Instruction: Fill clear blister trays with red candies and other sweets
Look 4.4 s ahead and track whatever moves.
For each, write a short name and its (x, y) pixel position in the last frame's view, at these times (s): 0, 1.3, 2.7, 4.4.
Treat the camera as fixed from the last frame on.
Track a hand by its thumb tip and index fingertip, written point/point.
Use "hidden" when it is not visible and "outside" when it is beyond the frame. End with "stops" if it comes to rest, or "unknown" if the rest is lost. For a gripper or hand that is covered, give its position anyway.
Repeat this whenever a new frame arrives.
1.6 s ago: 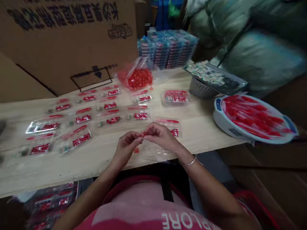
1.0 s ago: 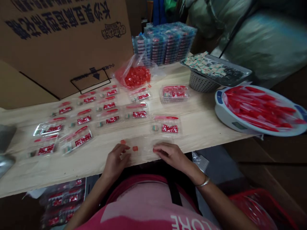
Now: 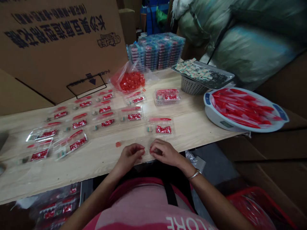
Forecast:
clear blister tray for candies: (142, 149) (142, 150) (153, 152) (149, 149)
left hand: (146, 151)/(145, 150) (145, 151)/(146, 150) (151, 162)/(153, 156) (108, 161)/(111, 160)
right hand: (153, 153)/(152, 154) (150, 152)/(149, 154) (160, 159)/(158, 160) (131, 81)/(132, 84)

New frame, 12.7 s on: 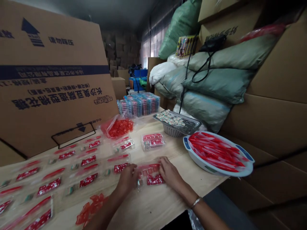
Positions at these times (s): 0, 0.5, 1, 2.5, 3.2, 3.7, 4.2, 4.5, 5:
clear blister tray for candies: (149, 172) (147, 173) (149, 138) (153, 139) stops
clear tray with red sachet and red fork: (151, 177) (148, 178) (149, 141) (153, 142) stops
left hand: (137, 170)/(138, 167) (138, 178)/(139, 167) unknown
right hand: (162, 167)/(157, 163) (156, 195)/(148, 169) (156, 147)/(150, 135) unknown

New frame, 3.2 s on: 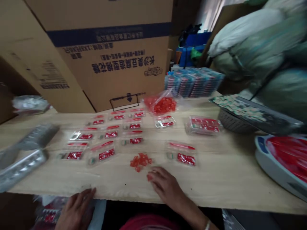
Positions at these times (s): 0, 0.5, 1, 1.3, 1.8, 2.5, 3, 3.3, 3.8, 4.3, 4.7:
clear blister tray for candies: hidden (170, 183) (171, 184) (174, 186) (174, 187) (179, 189) stops
left hand: (88, 208)/(95, 195) (177, 196)/(184, 199) (158, 199)/(163, 199) (161, 197)/(168, 198) (162, 198)/(170, 197) (179, 183)/(175, 177) (184, 218)/(177, 210) (180, 226)/(171, 220) (164, 194)/(169, 197) (147, 161)/(149, 163) (161, 169)/(162, 169)
right hand: (152, 180)/(148, 180) (195, 184)/(189, 183) (186, 184)/(184, 188) (186, 196)/(185, 203) (183, 156)/(180, 158) (179, 180)/(176, 183) (187, 208)/(184, 214) (180, 218)/(180, 220) (177, 189)/(174, 190) (181, 188)/(176, 183) (178, 182)/(172, 180)

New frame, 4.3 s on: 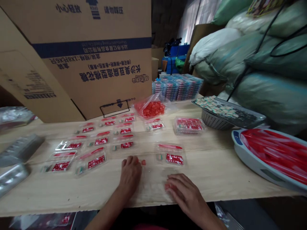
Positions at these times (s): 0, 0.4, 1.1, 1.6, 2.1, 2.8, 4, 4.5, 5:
left hand: (138, 164)/(141, 167) (151, 170)/(152, 171) (164, 180)/(162, 178) (160, 183)/(158, 186) (137, 162)/(139, 164) (149, 176)/(150, 179) (161, 205)/(157, 205) (155, 190)/(155, 197) (144, 178)/(146, 181)
right hand: (171, 187)/(166, 183) (166, 181)/(161, 180) (165, 183)/(166, 186) (163, 197)/(159, 189) (166, 186)/(161, 187) (165, 179)/(165, 183) (160, 203)/(162, 206) (160, 201)/(154, 199) (156, 177)/(154, 180)

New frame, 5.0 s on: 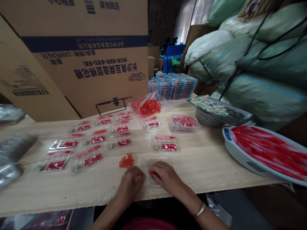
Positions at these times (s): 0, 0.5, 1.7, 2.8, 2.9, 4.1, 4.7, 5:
clear tray with red sachet and red fork: (166, 144) (166, 144) (166, 144) (170, 148) (170, 149) (178, 122) (182, 121) (182, 121)
clear blister tray for candies: (154, 170) (154, 170) (157, 170) (169, 144) (169, 144) (178, 120) (183, 118) (183, 118)
clear tray with red sachet and red fork: (152, 123) (152, 123) (152, 123) (152, 123) (152, 123) (152, 123) (149, 127) (156, 148)
left hand: (141, 174)/(143, 176) (129, 153)/(131, 156) (145, 187)/(149, 178) (159, 143)/(160, 138) (158, 142)/(160, 137) (160, 150)/(159, 140) (152, 167)/(154, 159) (126, 176)/(126, 162)
right hand: (152, 172)/(151, 175) (161, 169)/(157, 170) (159, 159)/(154, 155) (177, 141)/(177, 133) (177, 141)/(176, 134) (184, 129)/(180, 115) (148, 136)/(147, 132) (155, 161)/(152, 153)

